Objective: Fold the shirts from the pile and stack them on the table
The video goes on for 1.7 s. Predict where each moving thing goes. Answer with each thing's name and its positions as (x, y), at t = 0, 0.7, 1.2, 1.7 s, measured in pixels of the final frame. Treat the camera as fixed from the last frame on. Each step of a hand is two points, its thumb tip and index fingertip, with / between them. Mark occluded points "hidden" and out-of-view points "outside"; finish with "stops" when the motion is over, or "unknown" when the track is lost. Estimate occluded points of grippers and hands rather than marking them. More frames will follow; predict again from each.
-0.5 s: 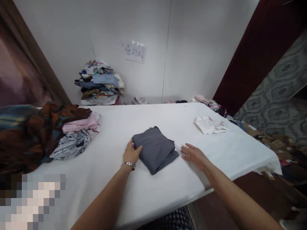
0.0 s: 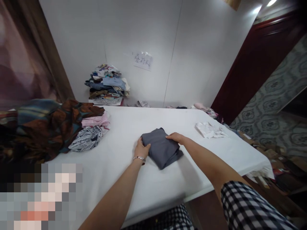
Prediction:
dark gray folded shirt: (162, 147) (159, 148) (165, 137) (160, 145)
left hand: (149, 144)/(142, 138) (147, 142)/(140, 137) (141, 133)/(147, 137) (153, 143)/(153, 142)
right hand: (165, 138)/(168, 139) (167, 140)/(164, 139) (171, 128)/(163, 122) (161, 135)/(152, 130)

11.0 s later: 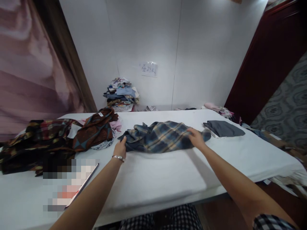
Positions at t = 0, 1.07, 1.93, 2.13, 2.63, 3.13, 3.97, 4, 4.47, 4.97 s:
blue and tan plaid shirt: (164, 137) (158, 145) (158, 154) (159, 148) (132, 84) (138, 98) (166, 137) (166, 137) (161, 143) (160, 137)
right hand: (190, 136)/(186, 131) (175, 172)/(175, 175) (151, 132)/(148, 132) (157, 118)/(156, 119) (178, 54)/(181, 61) (183, 63)/(178, 65) (197, 149)/(199, 143) (196, 151)/(197, 144) (181, 157)/(180, 147) (190, 145)/(190, 141)

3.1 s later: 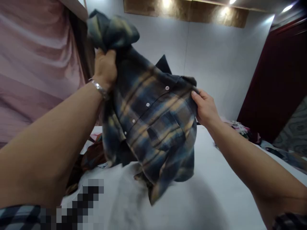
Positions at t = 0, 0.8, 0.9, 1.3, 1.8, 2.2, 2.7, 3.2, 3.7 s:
blue and tan plaid shirt: (149, 121) (175, 160) (175, 160) (169, 165) (168, 159) (169, 159) (170, 158) stops
left hand: (116, 53)/(118, 47) (165, 158)/(166, 161) (163, 162)/(163, 163) (147, 160)/(145, 161) (143, 136)/(143, 137) (150, 187)/(152, 180) (149, 181)/(149, 180) (168, 193)/(171, 190) (209, 208)/(212, 211)
right hand: (193, 91)/(188, 92) (211, 176)/(212, 167) (209, 179)/(210, 169) (192, 186)/(190, 172) (203, 173)/(202, 166) (197, 186)/(196, 168) (209, 187)/(211, 176) (209, 176)/(208, 164) (204, 222)/(203, 191)

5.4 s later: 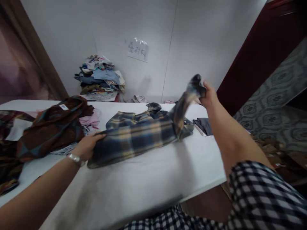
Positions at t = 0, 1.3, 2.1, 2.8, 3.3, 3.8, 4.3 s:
blue and tan plaid shirt: (141, 135) (146, 139) (145, 141) (142, 138) (144, 139) (145, 137) (139, 138)
left hand: (108, 130)/(108, 133) (100, 153)/(99, 151) (111, 151)/(108, 154) unknown

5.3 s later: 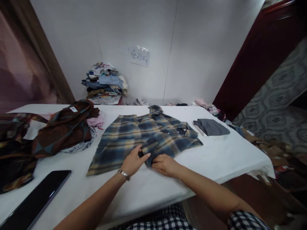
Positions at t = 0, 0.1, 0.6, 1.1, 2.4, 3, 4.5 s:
left hand: (148, 153)/(142, 145) (151, 154)/(145, 146) (146, 129)/(142, 127) (122, 139)/(120, 139) (120, 152)/(118, 150) (119, 152)/(117, 150) (121, 159)/(127, 156)
right hand: (153, 169)/(152, 169) (155, 164)/(152, 165) (181, 151)/(176, 141) (188, 145)/(184, 141) (193, 141)/(188, 136) (194, 144)/(191, 141) (197, 143)/(191, 142)

